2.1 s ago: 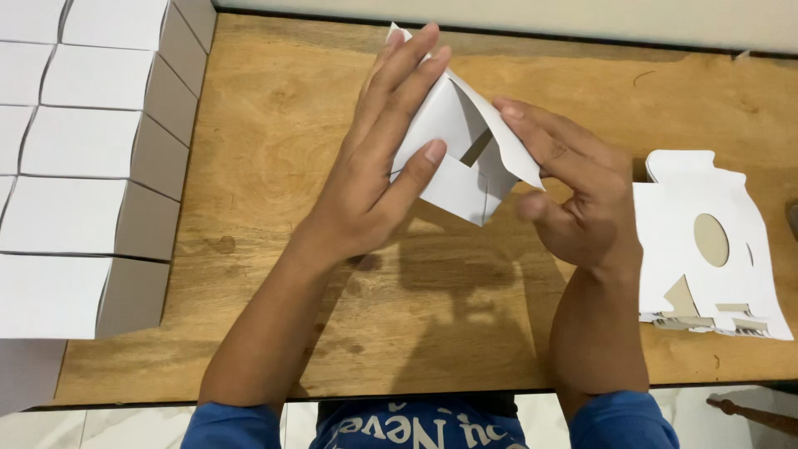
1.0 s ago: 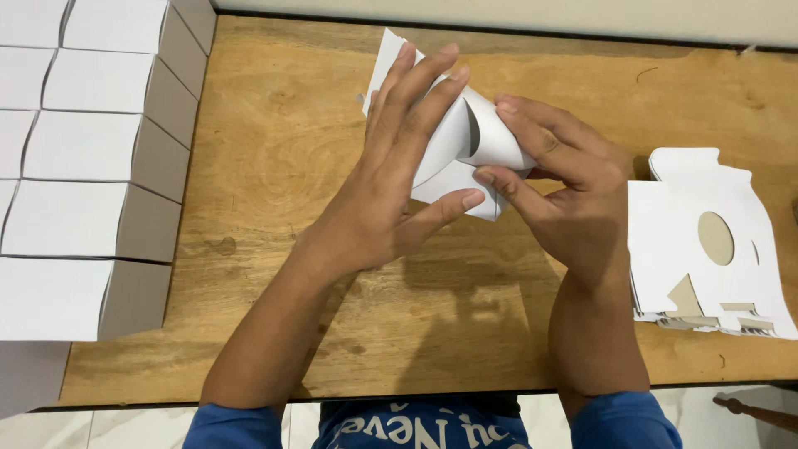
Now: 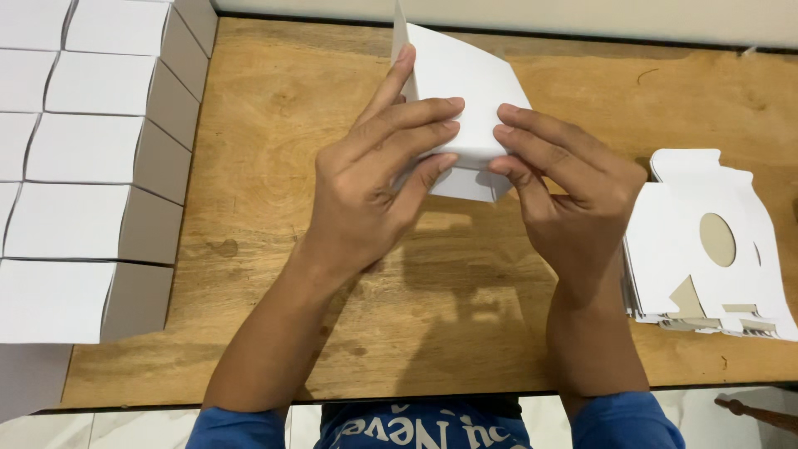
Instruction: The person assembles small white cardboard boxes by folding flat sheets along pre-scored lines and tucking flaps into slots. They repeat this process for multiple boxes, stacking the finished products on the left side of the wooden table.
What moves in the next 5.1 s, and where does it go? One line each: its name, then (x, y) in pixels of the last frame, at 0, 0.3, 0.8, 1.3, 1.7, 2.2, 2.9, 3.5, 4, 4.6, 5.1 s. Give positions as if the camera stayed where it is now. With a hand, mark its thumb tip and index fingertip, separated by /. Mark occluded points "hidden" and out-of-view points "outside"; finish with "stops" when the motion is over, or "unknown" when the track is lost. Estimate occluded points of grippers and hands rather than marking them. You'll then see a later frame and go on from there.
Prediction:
white cardboard box with oval window: (461, 115) (471, 113) (472, 79) (521, 95) (535, 88) (480, 126) (479, 155) (446, 166) (446, 183) (448, 186) (459, 200)
left hand: (455, 152)/(456, 127) (462, 154)/(461, 139) (433, 140)/(436, 126) (488, 187)/(463, 99) (447, 168)/(473, 127) (425, 176)/(364, 51) (439, 227)/(403, 69) (420, 211)/(416, 127) (448, 246)/(453, 221) (448, 235)/(436, 241) (428, 231)/(424, 201)
right hand: (490, 147)/(502, 130) (495, 146)/(500, 145) (563, 138)/(587, 83) (511, 205)/(581, 116) (551, 182)/(590, 137) (498, 260)/(630, 137) (561, 182)/(582, 161) (466, 197)/(453, 177) (455, 225)/(449, 195) (474, 226)/(454, 223) (504, 213)/(482, 220)

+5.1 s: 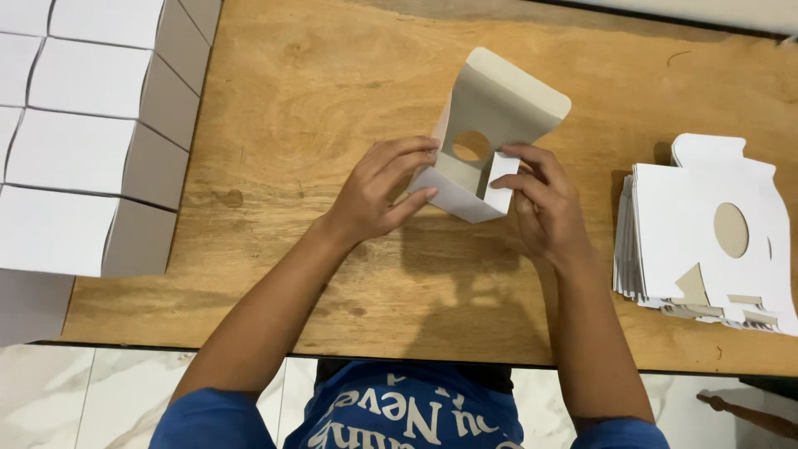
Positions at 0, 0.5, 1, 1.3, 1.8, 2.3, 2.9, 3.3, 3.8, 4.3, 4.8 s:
white cardboard box with oval window: (474, 162) (474, 171) (473, 169) (462, 154) (463, 151) (467, 159) (459, 161) (462, 172) (456, 178) (456, 181) (455, 172)
left hand: (439, 191)/(438, 159) (441, 208)/(443, 177) (440, 213)/(454, 191) (443, 192)/(449, 187) (442, 176)/(426, 170) (437, 182)/(431, 176) (450, 222)/(450, 154) (435, 231)/(449, 177) (433, 228)/(443, 168) (430, 231)/(446, 172) (435, 221)/(445, 155)
right hand: (519, 180)/(495, 186) (506, 190)/(496, 149) (500, 182)/(494, 150) (449, 201)/(456, 179) (457, 184)/(459, 181) (449, 197)/(459, 187) (467, 205)/(456, 179) (472, 188)/(497, 143) (475, 181)/(488, 164) (473, 185)/(489, 171) (472, 192)/(492, 164)

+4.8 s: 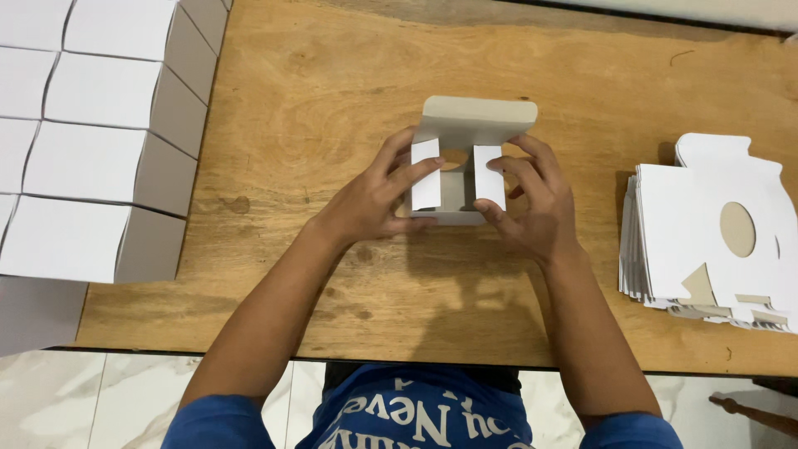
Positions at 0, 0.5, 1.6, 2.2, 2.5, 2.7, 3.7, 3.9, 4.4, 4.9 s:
left hand: (439, 225)/(448, 160) (438, 223)/(425, 149) (439, 242)/(439, 176) (446, 214)/(447, 188) (445, 210)/(447, 195) (442, 209)/(446, 195) (444, 212)/(457, 187) (439, 215)/(451, 188) (442, 213)/(457, 180) (444, 202)/(460, 174)
right hand: (475, 197)/(494, 168) (476, 205)/(492, 172) (469, 217)/(468, 186) (460, 213)/(462, 179) (459, 211)/(451, 194) (458, 210)/(450, 194) (454, 210)/(462, 196) (438, 223)/(462, 193) (471, 239)/(478, 168) (468, 203)/(463, 177)

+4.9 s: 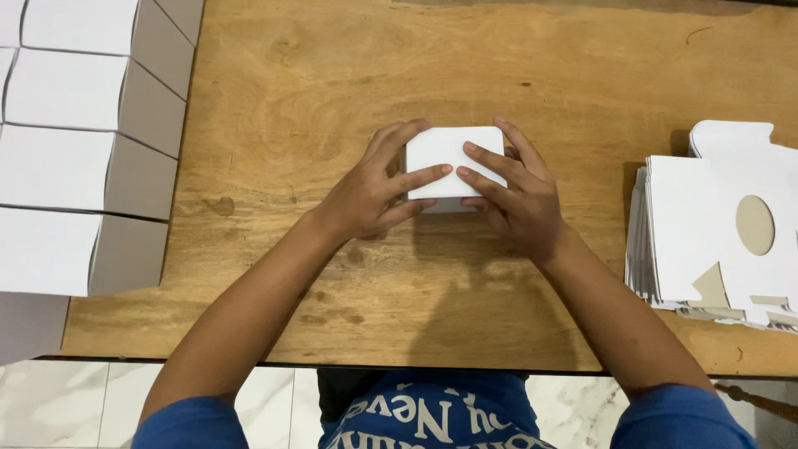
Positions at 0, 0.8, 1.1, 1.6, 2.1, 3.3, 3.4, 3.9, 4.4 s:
white cardboard box with oval window: (455, 166) (461, 166) (459, 166) (462, 165) (468, 169) (400, 155) (378, 172) (270, 257) (196, 304)
left hand: (436, 201)/(453, 170) (446, 224)/(434, 138) (446, 219)/(452, 169) (447, 213)/(454, 175) (445, 218)/(455, 185) (410, 217)/(381, 154) (390, 230)/(360, 175) (283, 312)/(222, 291) (195, 359)/(128, 358)
right hand: (462, 201)/(457, 174) (468, 195)/(459, 175) (465, 215)/(453, 184) (449, 204)/(443, 198) (438, 212)/(441, 207) (432, 191)/(423, 159) (411, 201)/(397, 174) (287, 269)/(252, 276) (185, 340)/(153, 334)

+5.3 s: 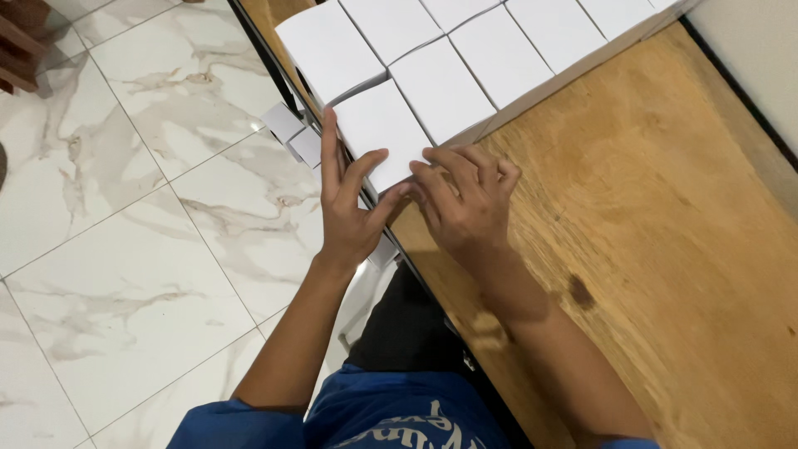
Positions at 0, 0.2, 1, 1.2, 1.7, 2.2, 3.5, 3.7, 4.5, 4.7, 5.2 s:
white cardboard box with oval window: (380, 135) (370, 117) (334, 58) (330, 50) (339, 93) stops
flat white box blank with oval window: outside outside outside outside outside outside outside outside (710, 342) (658, 326) (651, 326)
left hand: (413, 184)/(388, 153) (400, 162)/(379, 132) (353, 88)/(337, 52) (348, 82)/(332, 45) (377, 161)/(368, 122) (670, 431)/(717, 406) outside outside (744, 336)/(746, 309) (692, 309)/(703, 275) (682, 326)/(695, 265)
right hand: (408, 176)/(410, 166) (405, 156)/(401, 146) (374, 126)/(361, 75) (383, 133)/(357, 63) (375, 167)/(367, 120) (662, 402)/(680, 373) outside outside (736, 357)/outside (682, 340)/(754, 319) (683, 339)/(777, 333)

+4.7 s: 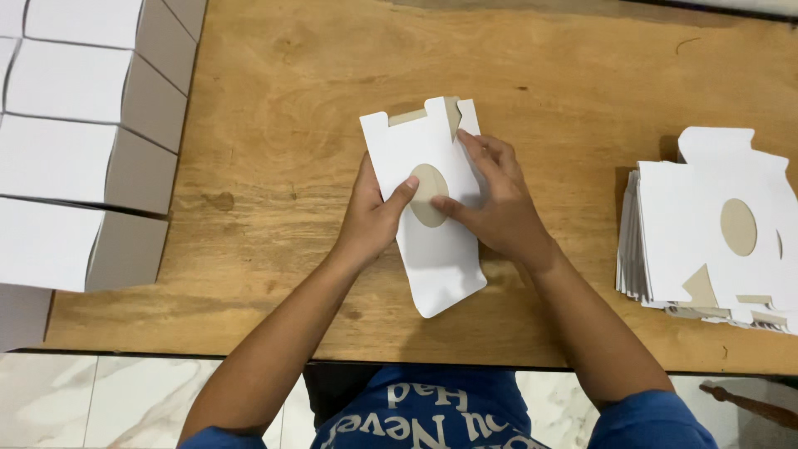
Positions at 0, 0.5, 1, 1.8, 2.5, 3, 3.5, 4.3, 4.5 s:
flat white box blank with oval window: (429, 196) (414, 201) (424, 203) (445, 209) (455, 212) (449, 208) (416, 216) (422, 224) (425, 226)
left hand: (411, 176)/(400, 139) (416, 197)/(385, 140) (420, 198)/(398, 135) (483, 190)/(488, 118) (486, 254)/(495, 185) (467, 228)/(481, 182) (397, 191)/(412, 168) stops
right hand: (431, 202)/(458, 133) (426, 204)/(480, 127) (438, 199)/(487, 127) (483, 198)/(518, 130) (494, 200)/(490, 191) (498, 248)/(500, 215) (422, 212)/(427, 201) (379, 259)/(390, 225) (392, 278)/(393, 240)

